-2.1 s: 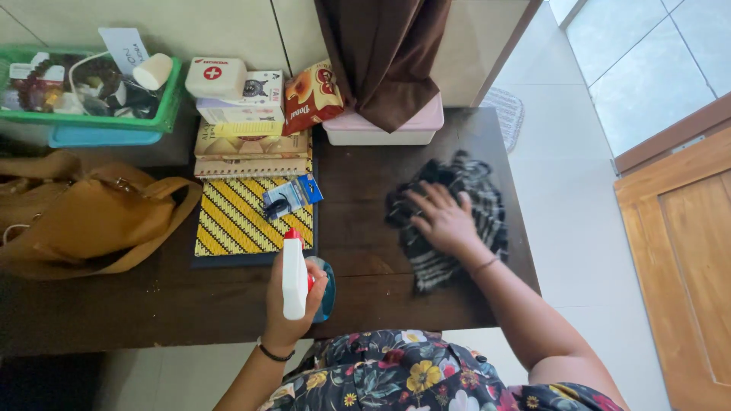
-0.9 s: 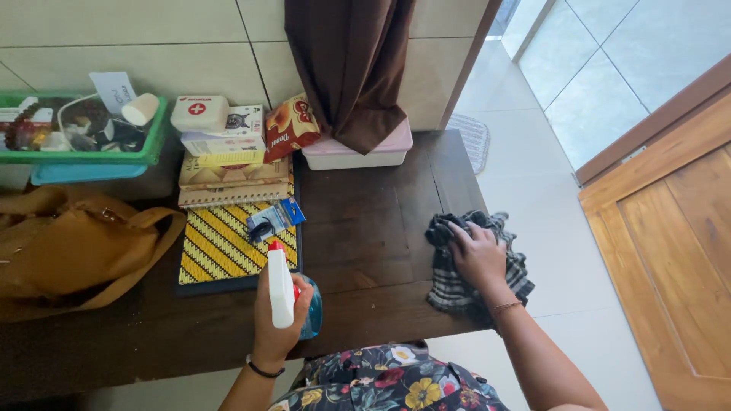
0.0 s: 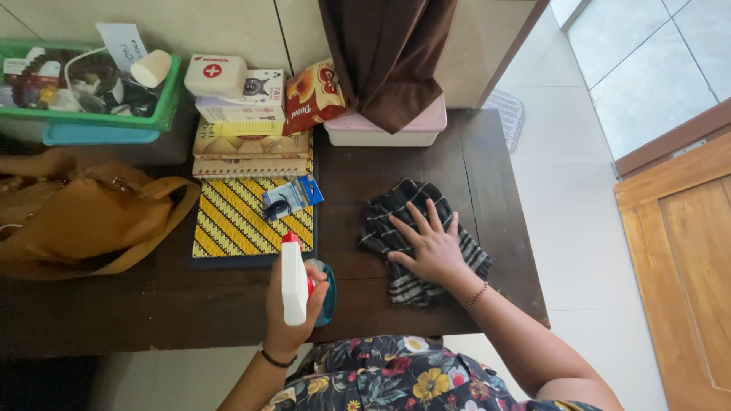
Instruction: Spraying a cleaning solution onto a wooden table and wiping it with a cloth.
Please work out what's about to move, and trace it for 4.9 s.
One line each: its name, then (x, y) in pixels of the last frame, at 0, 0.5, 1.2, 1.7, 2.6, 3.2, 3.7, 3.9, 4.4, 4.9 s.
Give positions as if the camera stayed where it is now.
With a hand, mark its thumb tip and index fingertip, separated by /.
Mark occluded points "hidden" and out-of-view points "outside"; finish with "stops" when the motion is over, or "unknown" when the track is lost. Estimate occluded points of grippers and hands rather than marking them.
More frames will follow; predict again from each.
black and white plaid cloth: (423, 242) (400, 266) (476, 157) (447, 261) (489, 160) (455, 281) (455, 281) (493, 235) (434, 208) (507, 217)
left hand: (324, 286)/(300, 249) (325, 286)/(299, 250) (319, 282)/(299, 251) (321, 280)/(302, 256) (325, 286)/(308, 267) (331, 281)/(301, 247) (330, 283)/(297, 246) (330, 284)/(301, 252) (335, 287)/(307, 258) (337, 287)/(311, 253)
right hand: (391, 253)/(394, 214) (376, 273)/(367, 243) (457, 150)/(467, 128) (427, 264)/(419, 235) (469, 148)/(484, 129) (426, 293)/(424, 266) (425, 286)/(424, 252) (464, 224)/(480, 198) (396, 207)/(404, 179) (484, 206)/(494, 185)

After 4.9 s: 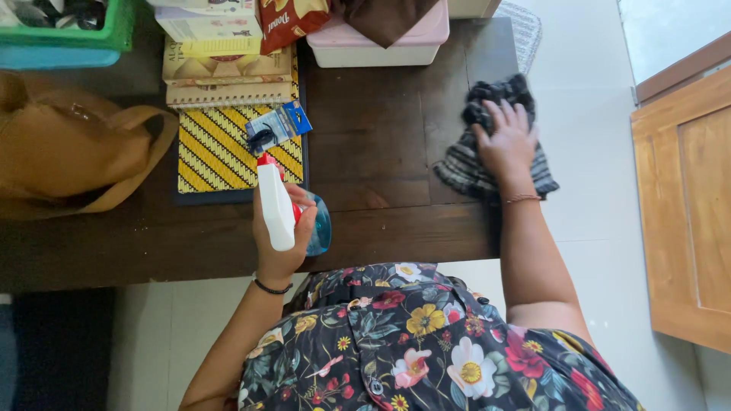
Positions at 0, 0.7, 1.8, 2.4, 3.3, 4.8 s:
black and white plaid cloth: (498, 139) (503, 145) (407, 201) (395, 172) (475, 91) (467, 97)
spray bottle of blue cleaner: (295, 215) (359, 201) (314, 215) stops
left hand: (313, 210)/(282, 173) (395, 189)/(404, 167) (330, 215)/(317, 171) (332, 255)/(288, 199) (336, 246)/(310, 211) (333, 245)/(308, 207)
right hand: (474, 128)/(486, 103) (487, 127)/(501, 104) (374, 216)/(365, 183) (358, 186)/(354, 154) (440, 85)/(448, 56) (435, 89)/(450, 61)

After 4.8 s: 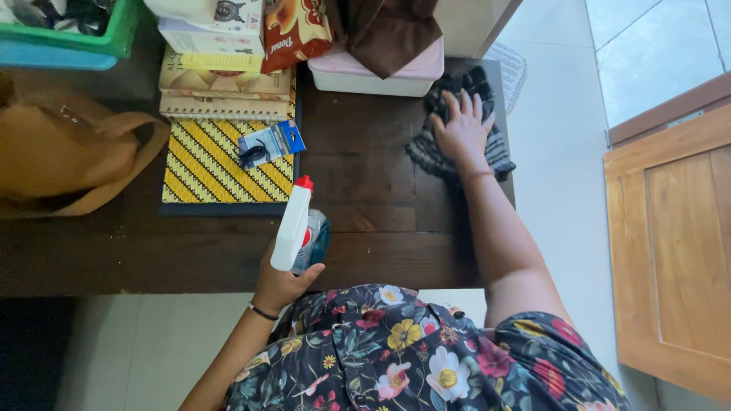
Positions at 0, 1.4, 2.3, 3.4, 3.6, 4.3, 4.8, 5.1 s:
black and white plaid cloth: (461, 128) (410, 241) (383, 155) (424, 164) (443, 147) (402, 214) (462, 172) (396, 224)
left hand: (323, 265)/(301, 226) (319, 258)/(299, 225) (322, 257)/(303, 218) (322, 257)/(302, 221) (321, 257)/(301, 218) (322, 258)/(293, 210) stops
right hand: (431, 118)/(447, 93) (374, 267)/(368, 232) (341, 154)/(347, 122) (389, 162)/(401, 131) (409, 140)/(419, 112) (364, 225)/(367, 189) (428, 161)/(448, 131) (359, 240)/(355, 202)

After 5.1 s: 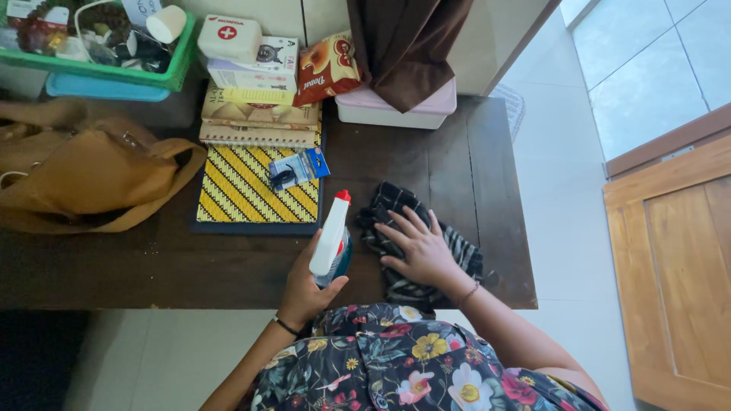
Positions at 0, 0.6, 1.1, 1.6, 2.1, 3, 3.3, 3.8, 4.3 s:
black and white plaid cloth: (418, 245) (421, 231) (472, 156) (474, 139) (473, 152) (447, 215) (448, 264) (275, 348) (180, 247)
left hand: (345, 279)/(321, 230) (346, 279)/(324, 232) (347, 278)/(328, 243) (345, 280)/(324, 241) (346, 283)/(323, 244) (359, 286)/(316, 231) (350, 329)/(287, 281) (279, 343)/(248, 327) (205, 241)/(193, 220)
right hand: (382, 260)/(379, 223) (388, 244)/(391, 205) (440, 147)/(456, 118) (444, 126)/(461, 101) (450, 149)/(456, 120) (420, 222)/(419, 190) (425, 272)/(416, 249) (365, 403)/(324, 341) (406, 244)/(409, 221)

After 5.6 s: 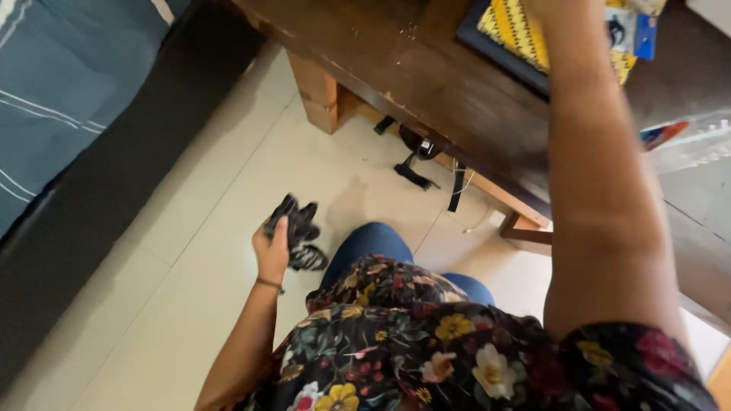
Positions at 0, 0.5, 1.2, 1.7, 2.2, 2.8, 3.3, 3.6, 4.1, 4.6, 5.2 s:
black and white plaid cloth: (295, 232) (287, 255) (312, 278) (325, 294) (328, 277) (339, 274) (333, 268) (331, 270) (326, 272) (321, 259) (408, 85)
spray bottle of blue cleaner: (685, 137) (685, 137) (685, 137) (685, 137) (685, 137) (685, 137) (686, 143) (601, 175) (551, 121) (558, 109) (681, 129)
tan leather handbag: hidden hidden (299, 214) (440, 243) (472, 240) (514, 236) stops
left hand: (284, 220)/(288, 218) (273, 243)/(277, 240) (272, 242)/(279, 223) (333, 271)/(329, 273) (340, 254)/(335, 254) (353, 255)/(348, 250) (342, 255)/(338, 250) (340, 254)/(334, 248) (334, 257)/(326, 251) (328, 243)/(320, 235) (440, 128)/(454, 79)

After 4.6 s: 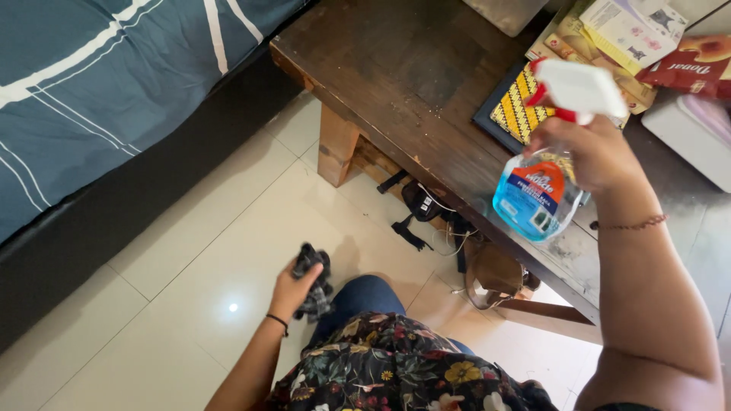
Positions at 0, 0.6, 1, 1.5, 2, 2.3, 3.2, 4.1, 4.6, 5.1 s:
black and white plaid cloth: (311, 281) (417, 130) (380, 33) (371, 47) (401, 109) (403, 110) outside (410, 85) (407, 117) (353, 105)
spray bottle of blue cleaner: (548, 169) (647, 200) (627, 269) (600, 273) (663, 242) (652, 252) (634, 237) stops
left hand: (319, 266)/(312, 257) (441, 170)/(458, 130) (429, 57)/(433, 32) (411, 42)/(405, 13) (437, 125)/(438, 98) (441, 122)/(441, 94) (410, 7)/outside (447, 97)/(450, 79) (435, 139)/(442, 113) (401, 122)/(401, 93)
right hand: (546, 130)/(539, 129) (712, 202)/(685, 204) (702, 284)/(672, 284) (618, 302)/(619, 260) (689, 247)/(717, 220) (653, 247)/(699, 239) (463, 232)/(473, 197) (459, 225)/(470, 192) stops

